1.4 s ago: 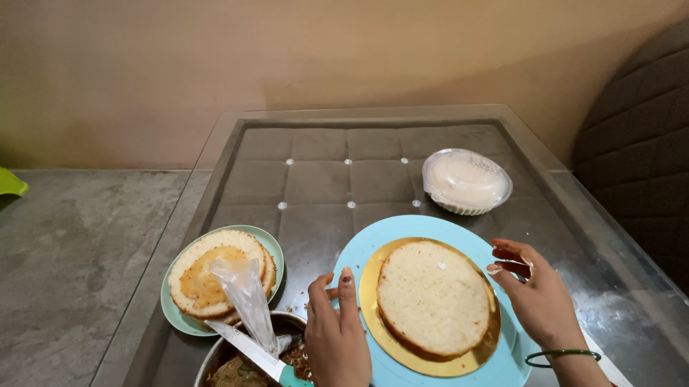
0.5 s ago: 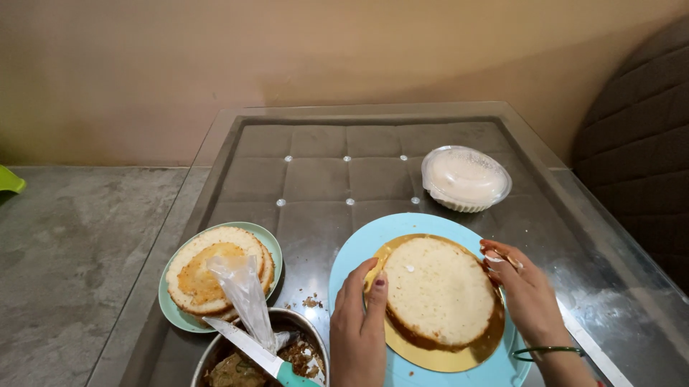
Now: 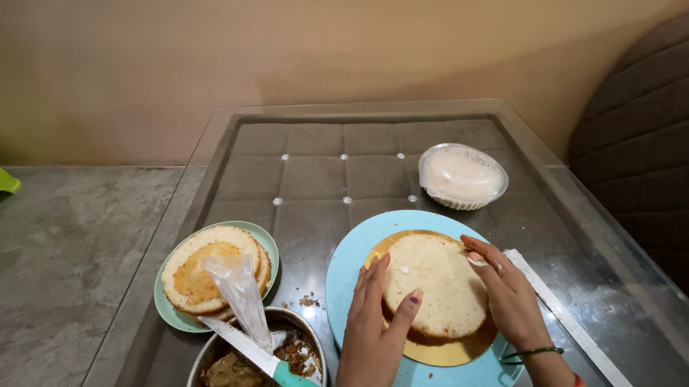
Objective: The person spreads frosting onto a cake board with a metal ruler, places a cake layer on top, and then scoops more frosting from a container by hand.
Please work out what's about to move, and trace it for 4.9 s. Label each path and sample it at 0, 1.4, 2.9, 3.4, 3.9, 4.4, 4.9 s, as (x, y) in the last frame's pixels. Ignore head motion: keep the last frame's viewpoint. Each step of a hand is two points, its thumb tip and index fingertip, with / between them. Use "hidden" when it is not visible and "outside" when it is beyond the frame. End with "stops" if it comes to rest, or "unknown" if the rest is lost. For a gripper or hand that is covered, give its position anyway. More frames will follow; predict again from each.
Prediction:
left hand: (413, 294)/(384, 258) (350, 264)/(333, 258) (368, 272)/(358, 262) (355, 269)/(342, 260) (354, 263)/(352, 275) (348, 263)/(352, 262) (362, 264)/(347, 278)
right hand: (475, 259)/(465, 242) (509, 246)/(501, 234) (493, 257)/(493, 243) (493, 256)/(493, 242) (491, 256)/(488, 242) (483, 262)/(479, 250) (485, 260)/(484, 247)

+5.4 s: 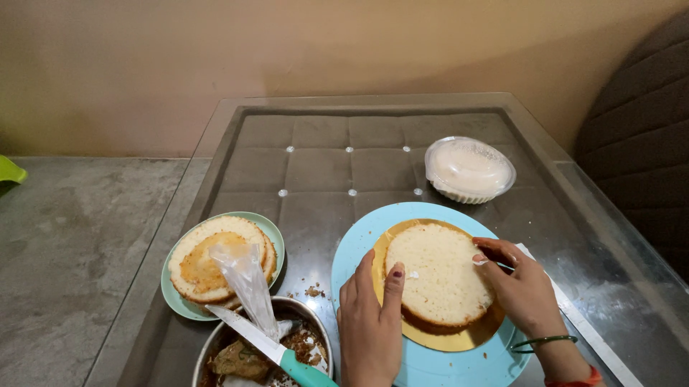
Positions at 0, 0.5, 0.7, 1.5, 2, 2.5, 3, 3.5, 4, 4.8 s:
single round sponge cake layer: (440, 276) (441, 278) (442, 277) (440, 263) stops
left hand: (397, 270)/(370, 250) (390, 263)/(371, 242) (385, 263)/(368, 244) (358, 268)/(351, 250) (396, 271)/(379, 246) (429, 286)/(385, 245) (452, 310)/(392, 246) (452, 317)/(399, 249) (454, 311)/(398, 249) (442, 291)/(388, 247)
right hand: (478, 260)/(477, 244) (493, 259)/(493, 247) (499, 257)/(494, 247) (501, 262)/(499, 243) (496, 261)/(492, 244) (473, 283)/(483, 253) (469, 267)/(480, 243) (460, 262)/(473, 241) (456, 264)/(472, 240) (478, 260)/(473, 240)

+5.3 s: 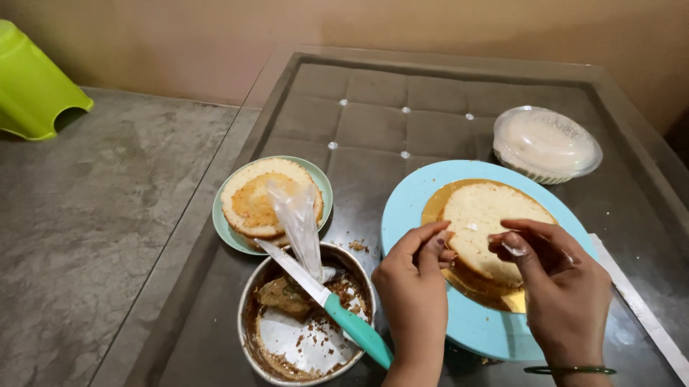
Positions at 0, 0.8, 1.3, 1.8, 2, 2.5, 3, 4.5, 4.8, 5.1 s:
light blue cake turntable: (488, 260) (486, 258) (491, 259) (495, 259) (495, 260) (496, 260) (498, 260) (545, 274) (591, 274) (644, 280)
round gold cake board: (491, 246) (491, 246) (491, 246) (491, 246) (491, 246) (491, 246) (491, 246) (551, 262) (593, 260) (645, 268)
single round sponge cake layer: (498, 232) (498, 232) (498, 232) (498, 232) (498, 232) (498, 232) (498, 232) (559, 251) (605, 251) (661, 258)
long metal ruler: (643, 310) (643, 310) (643, 310) (634, 298) (632, 295) (627, 304) (663, 256) outside stops
left hand: (438, 236)/(445, 225) (451, 233)/(423, 220) (445, 233)/(404, 215) (430, 227)/(390, 219) (429, 230)/(390, 220) (426, 227)/(391, 219) (422, 229)/(389, 224) (458, 238)/(427, 235) (514, 260)/(472, 241) (508, 267)/(503, 253)
right hand: (512, 237)/(507, 226) (518, 265)/(510, 261) (536, 243)/(548, 225) (623, 298)/(645, 283) (628, 304)/(642, 287) (619, 307)/(639, 296) (656, 262)/(672, 254) (631, 266)/(642, 257) (688, 253)/outside (590, 233)/(612, 207)

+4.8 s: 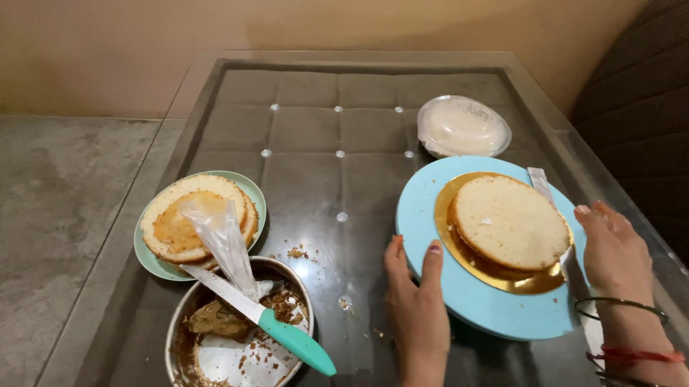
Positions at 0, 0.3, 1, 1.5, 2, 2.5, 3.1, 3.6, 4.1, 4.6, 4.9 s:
light blue cake turntable: (501, 247) (534, 247) (412, 250) stops
round gold cake board: (504, 233) (536, 234) (244, 274) stops
single round sponge cake layer: (510, 224) (544, 225) (482, 221) stops
round metal cake tin with scraps: (239, 327) (239, 327) (239, 327) (239, 327) (239, 327) (252, 331) (248, 321) (271, 280) (248, 277) (214, 274) (214, 274)
left hand: (433, 246)/(400, 232) (431, 253)/(431, 238) (357, 248)/(348, 251) (287, 250)/(294, 236) (295, 235)/(303, 239) (298, 238)/(292, 238) (225, 244)/(226, 221) (254, 239)/(248, 243) (266, 241)/(260, 232) (229, 230)/(225, 216) (218, 238)/(209, 221)
right hand: (582, 213)/(603, 206) (496, 209)/(511, 182) (429, 263)/(398, 227) (423, 261)/(391, 231) (359, 274)/(355, 261) (349, 282)/(342, 285) (341, 277)/(341, 269) (371, 249)/(370, 244) (373, 247)/(377, 242) (373, 225)/(387, 198) (302, 212)/(305, 180)

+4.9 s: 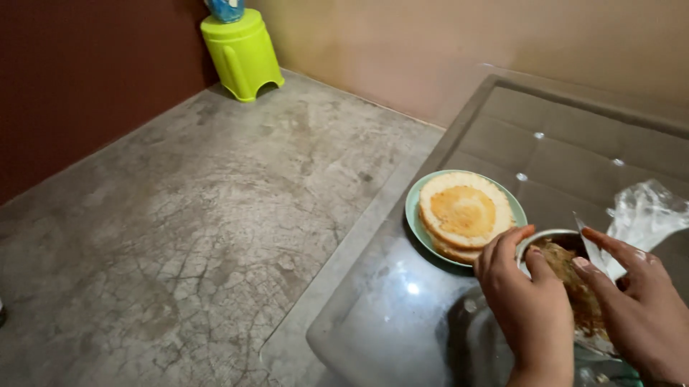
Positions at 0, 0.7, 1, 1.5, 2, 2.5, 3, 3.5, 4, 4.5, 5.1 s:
round metal cake tin with scraps: (576, 290) (576, 290) (576, 290) (576, 290) (608, 296) (609, 274) (610, 237) stops
clear plastic piping bag: (644, 220) (644, 220) (644, 220) (673, 259) outside outside stops
left hand: (533, 254)/(528, 234) (477, 241)/(458, 233) (491, 242)/(460, 236) (641, 317)/(624, 290) (605, 295)/(602, 283) (605, 284)/(599, 271) (600, 280)/(598, 271) (602, 286)/(596, 273) (601, 284)/(597, 273) (600, 280)/(593, 272) (613, 338)/(609, 327)
right hand: (584, 267)/(597, 237) (466, 260)/(459, 224) (481, 250)/(483, 212) outside outside/(669, 297) (652, 305)/(648, 294) outside outside outside (669, 283)/outside outside

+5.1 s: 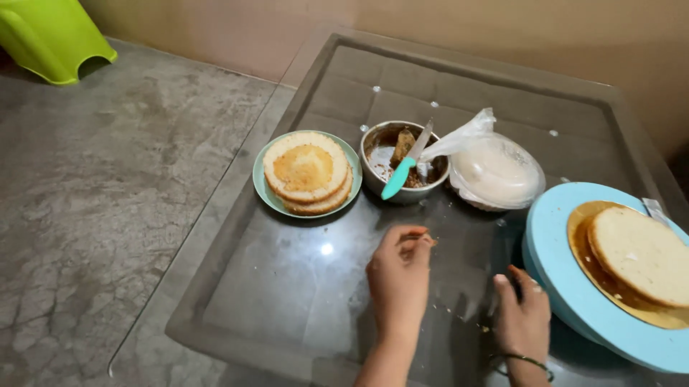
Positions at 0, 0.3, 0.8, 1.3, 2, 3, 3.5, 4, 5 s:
left hand: (423, 238)/(421, 231) (402, 249)/(403, 242) (378, 230)/(377, 222) (375, 229)/(374, 222) (392, 233)/(393, 235) (321, 210)/(326, 208) (321, 208)/(324, 205) (325, 207)/(326, 202) (348, 213)/(349, 208)
right hand: (502, 279)/(516, 273) (434, 295)/(480, 275) (377, 307)/(398, 259) (373, 292)/(376, 253) (408, 281)/(406, 266) (381, 293)/(389, 255) (380, 313)/(375, 300) (412, 345)/(404, 330) (412, 357)/(392, 329)

